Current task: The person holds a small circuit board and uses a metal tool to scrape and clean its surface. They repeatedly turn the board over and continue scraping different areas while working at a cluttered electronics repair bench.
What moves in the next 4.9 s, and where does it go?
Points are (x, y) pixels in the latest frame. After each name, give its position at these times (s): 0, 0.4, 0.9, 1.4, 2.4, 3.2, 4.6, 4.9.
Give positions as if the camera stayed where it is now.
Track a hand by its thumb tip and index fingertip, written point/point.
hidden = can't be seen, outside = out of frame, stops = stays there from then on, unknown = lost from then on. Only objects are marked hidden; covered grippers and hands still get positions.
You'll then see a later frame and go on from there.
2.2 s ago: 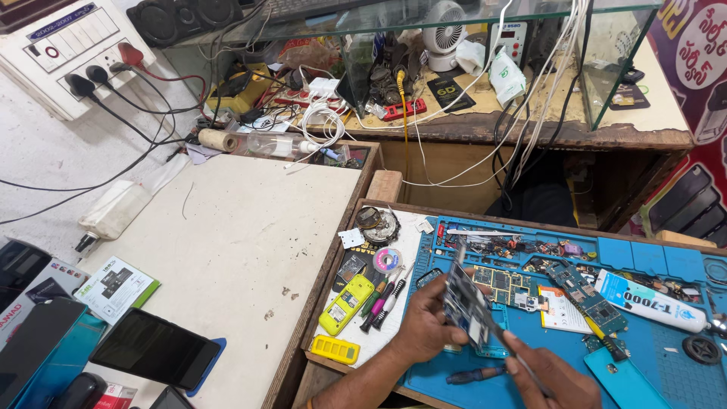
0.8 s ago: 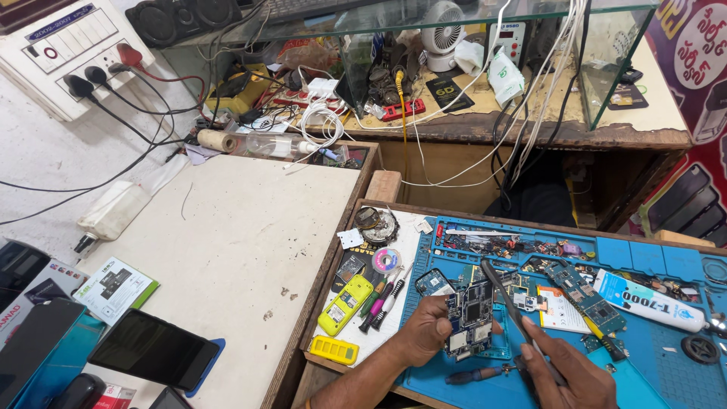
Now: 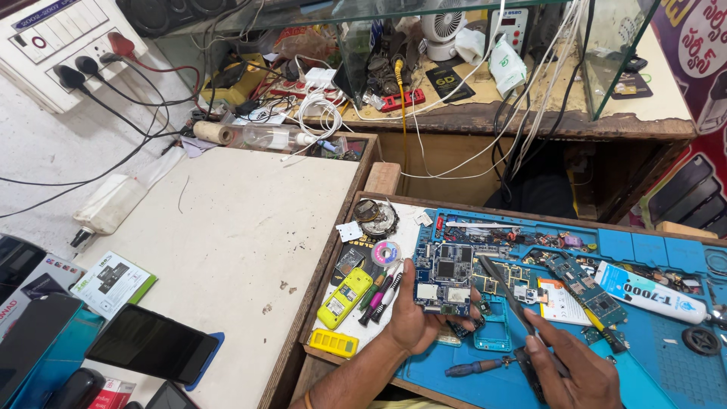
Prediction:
blue circuit board: (445, 276) (472, 277) (510, 239) (521, 260) (510, 252) (518, 258) (518, 253) (518, 250)
gray and white toothbrush: (521, 315) (526, 317) (577, 301) (581, 294) (556, 291) (563, 290) (548, 290) (546, 291)
left hand: (403, 261)/(468, 272) (432, 258)/(492, 272) (471, 220)/(531, 228) (496, 230)/(537, 225) (513, 287)/(507, 203) (482, 251)/(532, 214) (526, 284)/(525, 210) (521, 276)/(523, 207)
right hand: (534, 343)/(535, 314) (538, 347)/(539, 316) (576, 329)/(590, 302) (582, 322)/(587, 296) (559, 321)/(563, 291) (564, 321)/(574, 289) (553, 325)/(556, 291) (551, 329)/(555, 294)

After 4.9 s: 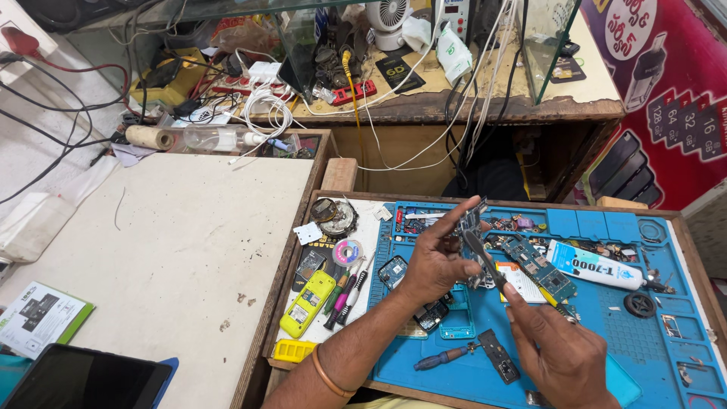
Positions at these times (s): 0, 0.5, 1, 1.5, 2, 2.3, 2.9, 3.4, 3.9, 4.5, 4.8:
blue circuit board: (471, 245) (479, 253) (473, 250) (453, 253) (447, 254) (431, 272) (420, 274) (416, 290) (399, 301) stops
gray and white toothbrush: (502, 283) (505, 282) (500, 288) (555, 271) (551, 276) (539, 276) (526, 291) (473, 321) (455, 334) (452, 330) (455, 325)
left hand: (476, 274)/(474, 201) (478, 280)/(487, 209) (451, 266)/(477, 205) (423, 212)/(487, 215) (394, 221)/(467, 220) (379, 241)/(451, 235) (366, 251)/(432, 226) (404, 314)/(435, 269) (384, 331)/(415, 266) (393, 343)/(407, 267) (391, 341)/(405, 268)
right hand: (509, 319)/(510, 286) (512, 319)/(513, 286) (506, 322)/(508, 287) (552, 304)/(562, 271) (553, 308)/(567, 275) (541, 306)/(551, 279) (531, 315)/(538, 285) (483, 342)/(479, 309) (473, 359)/(464, 327) (469, 354)/(461, 324) (473, 349)/(462, 317)

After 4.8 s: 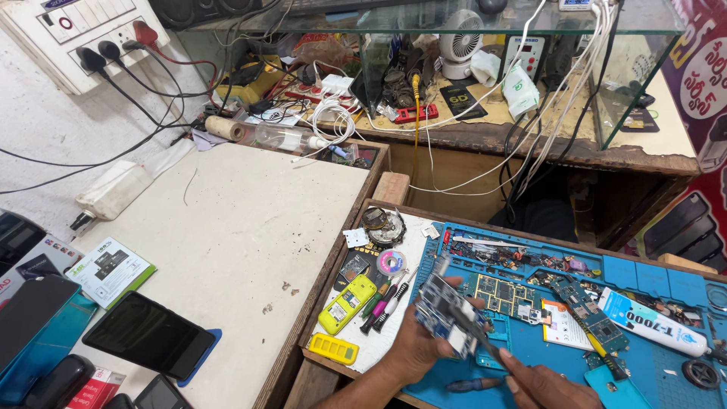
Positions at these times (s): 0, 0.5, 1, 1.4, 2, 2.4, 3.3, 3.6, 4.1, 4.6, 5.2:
blue circuit board: (449, 314) (447, 311) (454, 317) (477, 341) (482, 350) (442, 293) (472, 340) (474, 345) (479, 345) (475, 348) (473, 342)
gray and white toothbrush: (495, 353) (494, 355) (496, 350) (512, 345) (514, 340) (482, 359) (575, 322) (569, 326) (572, 326) (567, 327) (562, 329)
left hand: (444, 347)/(459, 283) (438, 337)/(458, 280) (445, 341)/(451, 268) (469, 385)/(480, 290) (474, 393)/(490, 301) (408, 298)/(458, 287) (434, 300)/(491, 343) (436, 299)/(493, 345) (436, 301)/(493, 345) (434, 312)/(497, 362) (427, 296)/(496, 357)
right hand: (512, 383)/(505, 346) (506, 384)/(504, 346) (509, 379)/(506, 343) (522, 370)/(524, 340) (526, 371)/(528, 342) (500, 394)/(495, 358) (544, 365)/(556, 335) (541, 365)/(550, 340) (544, 363)/(555, 338) (541, 365)/(550, 339) (537, 366)/(548, 341)

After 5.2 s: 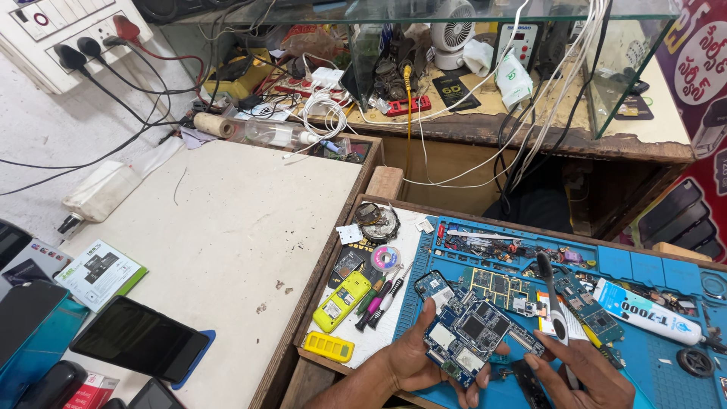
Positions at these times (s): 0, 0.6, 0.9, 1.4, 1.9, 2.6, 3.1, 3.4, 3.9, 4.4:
blue circuit board: (468, 337) (470, 332) (469, 338) (468, 336) (478, 345) (463, 315) (454, 298) (454, 302) (444, 296) (457, 309)
gray and white toothbrush: (558, 322) (562, 319) (564, 323) (561, 324) (570, 318) (578, 313) (535, 329) (525, 330) (515, 333) (510, 339)
left hand: (420, 292)/(492, 353) (434, 294)/(493, 352) (435, 297)/(497, 343) (430, 298)/(491, 355) (431, 315)/(493, 361) (424, 313)/(491, 316) (465, 330)/(452, 260) (413, 300)/(459, 267) (400, 274)/(457, 262) (430, 298)/(470, 270)
right hand: (533, 359)/(543, 334) (536, 361)/(544, 335) (536, 361)/(549, 337) (536, 360)/(546, 340) (540, 355)/(551, 333) (567, 346)/(563, 321) (543, 356)/(545, 325) (536, 360)/(535, 330) (530, 363)/(527, 332) (524, 360)/(522, 336)

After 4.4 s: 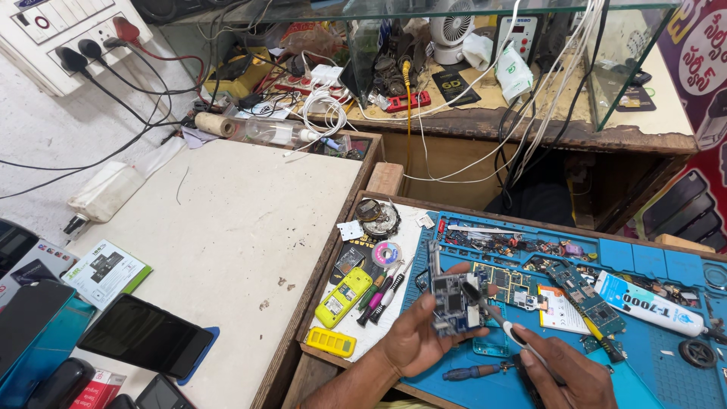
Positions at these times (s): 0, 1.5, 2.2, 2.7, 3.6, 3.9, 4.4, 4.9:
blue circuit board: (456, 302) (449, 303) (430, 287) (451, 308) (453, 309) (463, 331) (460, 322) (462, 323)
gray and white toothbrush: (510, 332) (503, 324) (492, 333) (507, 325) (485, 343) (505, 331) (513, 334) (501, 332)
left hand: (428, 292)/(468, 264) (422, 313)/(466, 268) (403, 303)/(438, 255) (420, 305)/(478, 291) (412, 290)/(472, 274) (427, 301)/(490, 316) (425, 313)/(484, 293) (430, 315)/(486, 292)
right hand: (524, 353)/(522, 329) (515, 362)/(512, 335) (508, 369)/(498, 338) (522, 363)/(516, 332) (500, 383)/(492, 354) (517, 371)/(512, 340) (524, 362)/(525, 338) (514, 366)/(513, 341)

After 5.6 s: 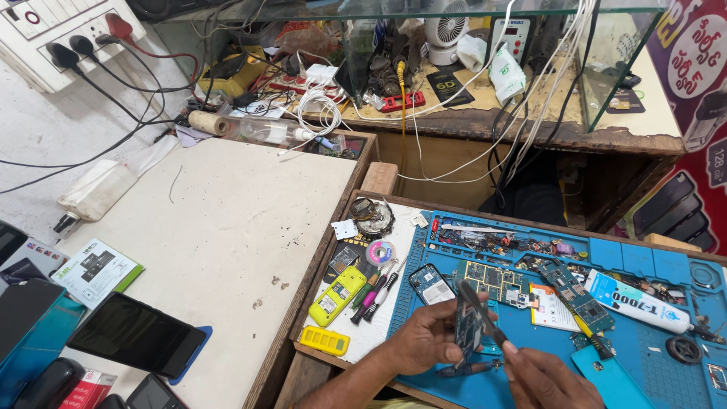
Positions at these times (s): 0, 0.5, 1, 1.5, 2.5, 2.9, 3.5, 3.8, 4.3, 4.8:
blue circuit board: (467, 326) (455, 312) (459, 315) (453, 307) (430, 297) (424, 298) (433, 305) (429, 298) (418, 277) (410, 271)
gray and white toothbrush: (500, 337) (484, 344) (493, 336) (481, 341) (477, 332) (490, 322) (488, 319) (484, 323) (471, 344) (477, 354)
left hand: (456, 354)/(474, 300) (437, 333)/(466, 277) (453, 348)/(469, 285) (445, 329)/(456, 270) (415, 326)/(443, 258) (400, 314)/(444, 260) (400, 310)/(463, 278) (406, 314)/(445, 263) (414, 302)/(418, 243) (399, 291)/(412, 244)
right hand: (507, 377)/(507, 347) (494, 381)/(492, 352) (504, 378)/(501, 347) (494, 380)/(489, 353) (491, 363)/(487, 335) (503, 357)/(501, 330) (503, 356)/(499, 326) (495, 356)/(494, 328) (488, 374)/(484, 345) (495, 375)/(491, 348)

